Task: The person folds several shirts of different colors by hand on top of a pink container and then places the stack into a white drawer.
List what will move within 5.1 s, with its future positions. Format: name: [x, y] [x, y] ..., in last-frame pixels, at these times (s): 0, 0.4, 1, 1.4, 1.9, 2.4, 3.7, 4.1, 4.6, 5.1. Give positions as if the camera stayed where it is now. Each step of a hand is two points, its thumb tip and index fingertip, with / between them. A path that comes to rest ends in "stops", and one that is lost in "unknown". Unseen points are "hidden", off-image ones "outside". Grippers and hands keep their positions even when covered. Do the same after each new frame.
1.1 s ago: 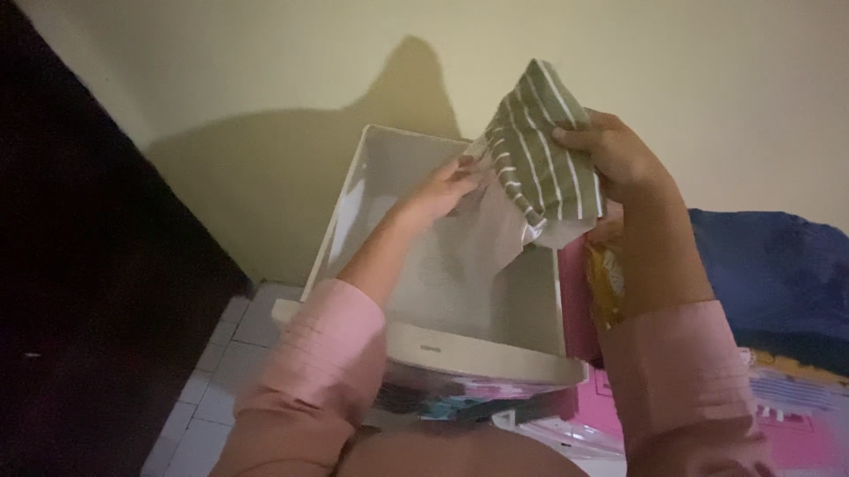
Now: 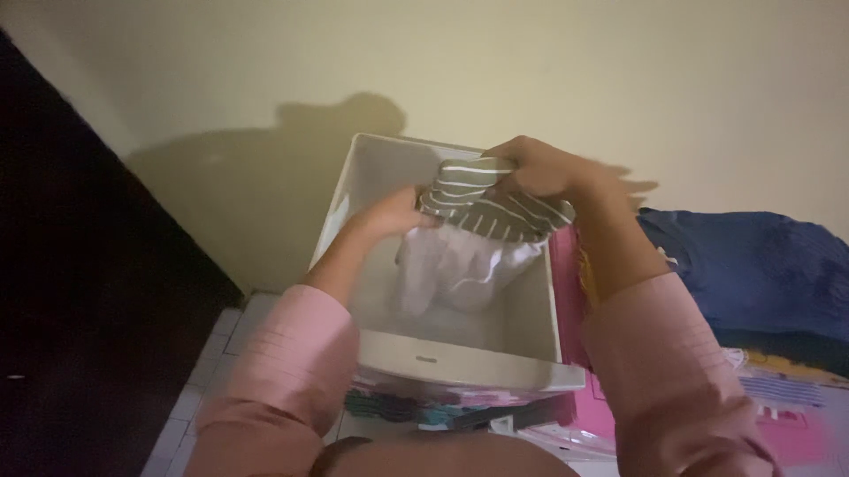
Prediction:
green and white striped garment: [480, 219] [417, 186] [417, 230] [414, 224] [464, 212] [609, 191] [800, 245] [802, 241] [802, 235] [763, 250]
left hand: [438, 223]/[435, 197] [416, 224]/[421, 214] [451, 255]/[450, 253] [469, 247]/[466, 245] [482, 234]/[477, 202] [536, 190]/[521, 198] [831, 232]/[814, 193] [836, 231]/[810, 191] [804, 229]/[787, 194] [510, 230]/[494, 200]
right hand: [501, 188]/[480, 174] [497, 201]/[476, 190] [470, 224]/[466, 207] [480, 219]/[474, 194] [471, 189]/[474, 193] [672, 150]/[651, 148] [826, 231]/[833, 203] [831, 232]/[844, 200] [803, 233]/[823, 197] [556, 287]/[574, 242]

